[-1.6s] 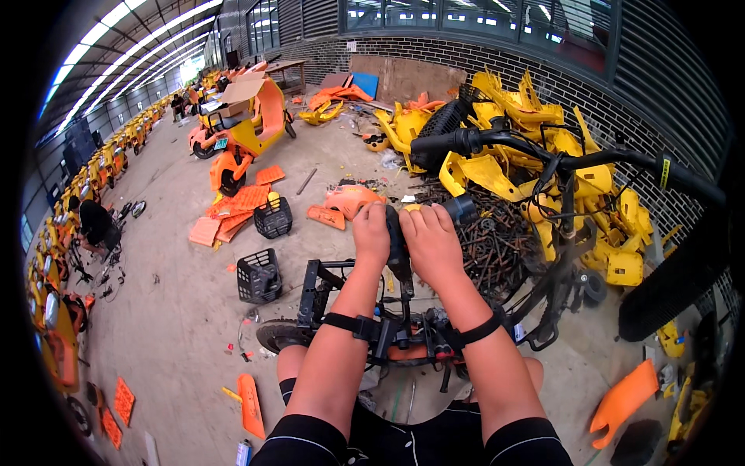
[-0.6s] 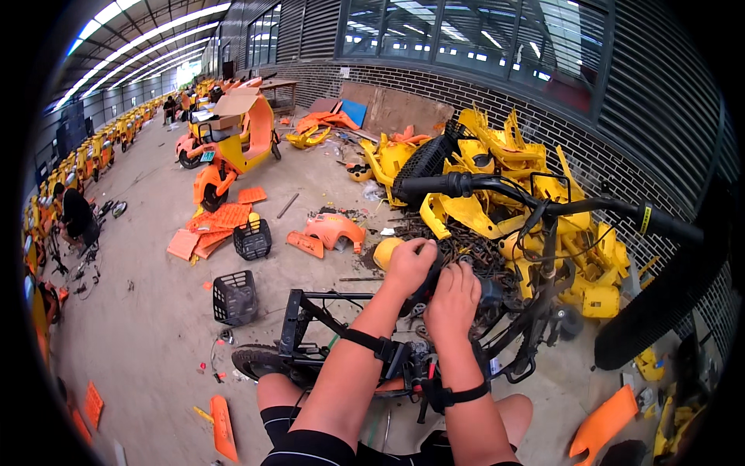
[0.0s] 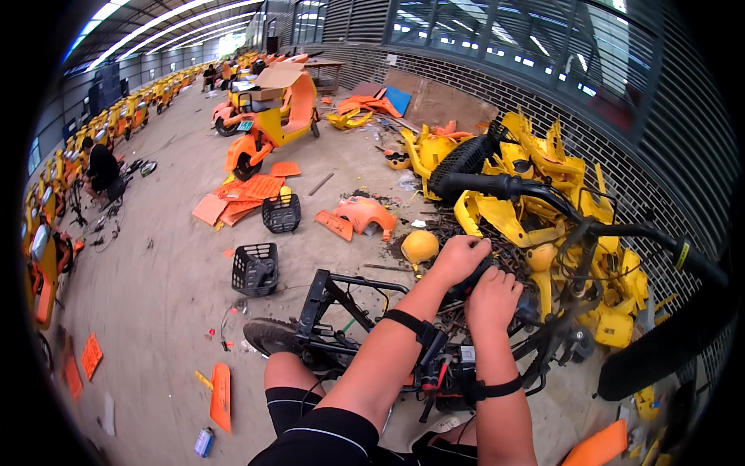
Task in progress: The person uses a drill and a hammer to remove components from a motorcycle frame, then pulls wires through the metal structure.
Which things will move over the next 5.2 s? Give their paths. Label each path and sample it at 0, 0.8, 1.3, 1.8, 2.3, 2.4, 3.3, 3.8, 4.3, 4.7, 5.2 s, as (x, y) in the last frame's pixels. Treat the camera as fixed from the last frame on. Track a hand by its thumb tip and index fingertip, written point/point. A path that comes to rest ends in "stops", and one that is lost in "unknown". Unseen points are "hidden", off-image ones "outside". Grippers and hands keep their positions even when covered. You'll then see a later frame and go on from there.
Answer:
blue and black cordless drill: (471, 280) (428, 255) (442, 260) (454, 252) (442, 243) (447, 245) (442, 261) (435, 266) (426, 269) (424, 267) (414, 276)
left hand: (487, 242)/(480, 249) (417, 223)/(420, 236) (436, 229)/(433, 238) (446, 229)/(442, 239) (430, 221)/(440, 239) (437, 223)/(445, 240) (435, 237)/(433, 242) (429, 237)/(432, 243) (421, 255)/(418, 245) (381, 373)/(380, 351) (384, 369)/(376, 359)
right hand: (486, 282)/(489, 278) (442, 256)/(444, 251) (452, 263)/(454, 253) (456, 262)/(459, 254) (449, 246)/(449, 244) (455, 251)/(457, 250) (453, 268)/(455, 255) (454, 273)/(457, 265) (446, 295)/(453, 281) (452, 289)/(454, 280) (441, 296)/(445, 288)

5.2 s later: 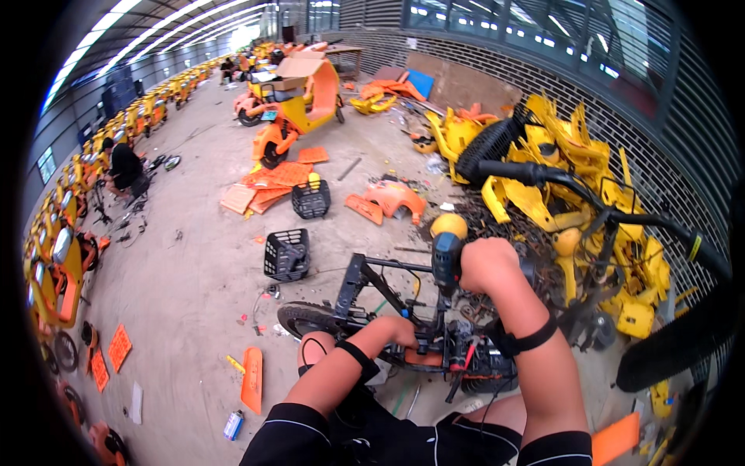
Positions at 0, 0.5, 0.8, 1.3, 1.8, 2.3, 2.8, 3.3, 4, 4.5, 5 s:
blue and black cordless drill: (447, 259) (445, 258) (436, 260) (453, 254) (469, 298) (494, 305) (505, 296) (506, 294) (495, 265) (500, 270) (500, 293)
black stripped motorcycle frame: (440, 343) (440, 343) (440, 343) (440, 343) (443, 336) (450, 338) (455, 337) (458, 333) stops
left hand: (415, 349)/(408, 339) (413, 349)/(407, 341) (411, 351)/(406, 349) (411, 347)/(403, 344) (407, 358)/(403, 356) (409, 361)/(410, 362) stops
right hand: (473, 279)/(476, 271) (471, 276)/(475, 266) (463, 271)/(468, 258) (481, 267)/(483, 259) (487, 303)/(486, 283) (482, 324)/(483, 324) (493, 314)/(497, 314) (494, 316)/(492, 316) (491, 283)/(489, 283) (493, 292)/(490, 294) (492, 310)/(489, 305)

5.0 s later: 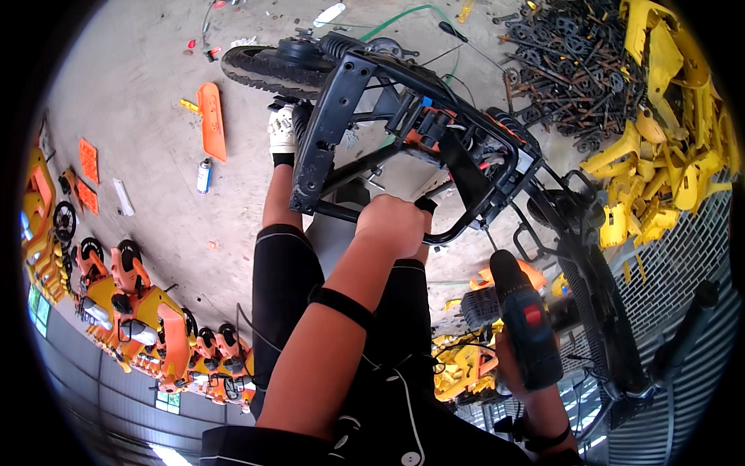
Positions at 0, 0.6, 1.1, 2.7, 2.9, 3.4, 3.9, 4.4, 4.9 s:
blue and black cordless drill: (527, 326) (515, 329) (467, 332) (510, 223) (513, 208) (514, 198) (534, 255) (523, 272) (516, 226)
left hand: (406, 232)/(403, 231) (398, 231)/(390, 225) (389, 228)/(385, 213) (391, 227)/(388, 216) stops
right hand: (499, 339)/(507, 322) (484, 343)/(494, 322) (456, 335)/(480, 305) (505, 220)/(545, 218) (509, 210)/(551, 205) (515, 203)/(555, 192) (513, 255)/(534, 239) (488, 284)/(498, 265) (495, 248)/(543, 232)

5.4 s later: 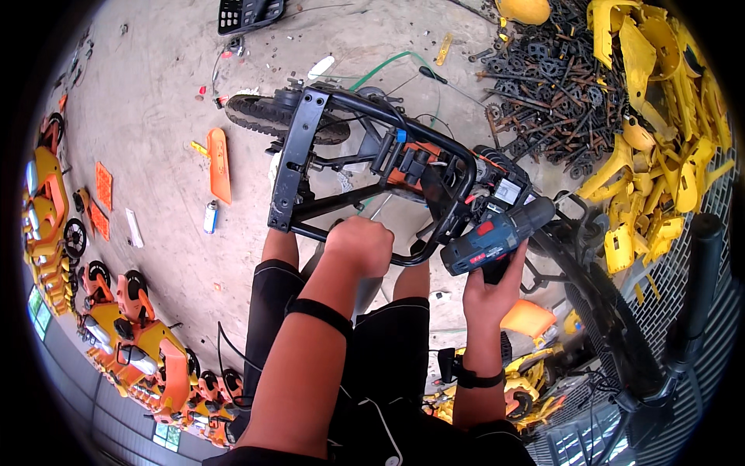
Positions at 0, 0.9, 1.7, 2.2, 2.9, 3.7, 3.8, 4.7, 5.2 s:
blue and black cordless drill: (494, 236) (498, 231) (496, 249) (488, 248) (499, 247) (516, 340) (519, 350) (518, 339) (491, 336)
right hand: (480, 267)/(524, 238) (486, 263)/(529, 231) (479, 270)/(526, 255) (475, 275)/(520, 254) (479, 271)/(526, 251) (482, 357)/(491, 328) (487, 365)/(496, 330) (482, 361)/(495, 319) (485, 357)/(500, 282)

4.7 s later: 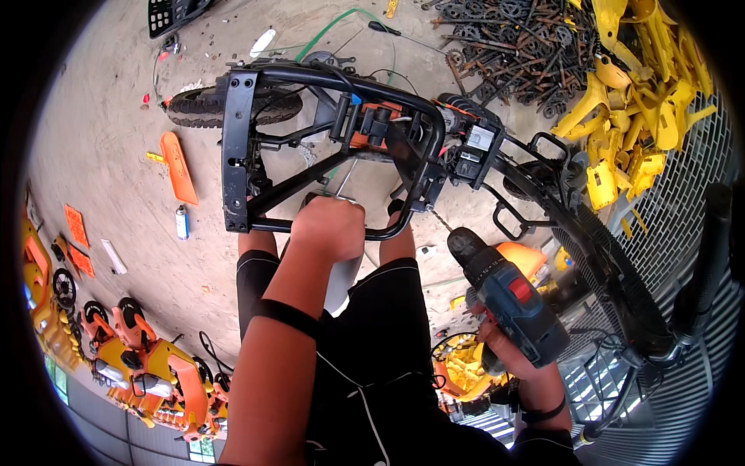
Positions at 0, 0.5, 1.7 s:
blue and black cordless drill: (514, 303) (486, 312) (503, 305)
right hand: (480, 330)/(487, 285) (482, 335)/(489, 251) (522, 299)/(496, 249)

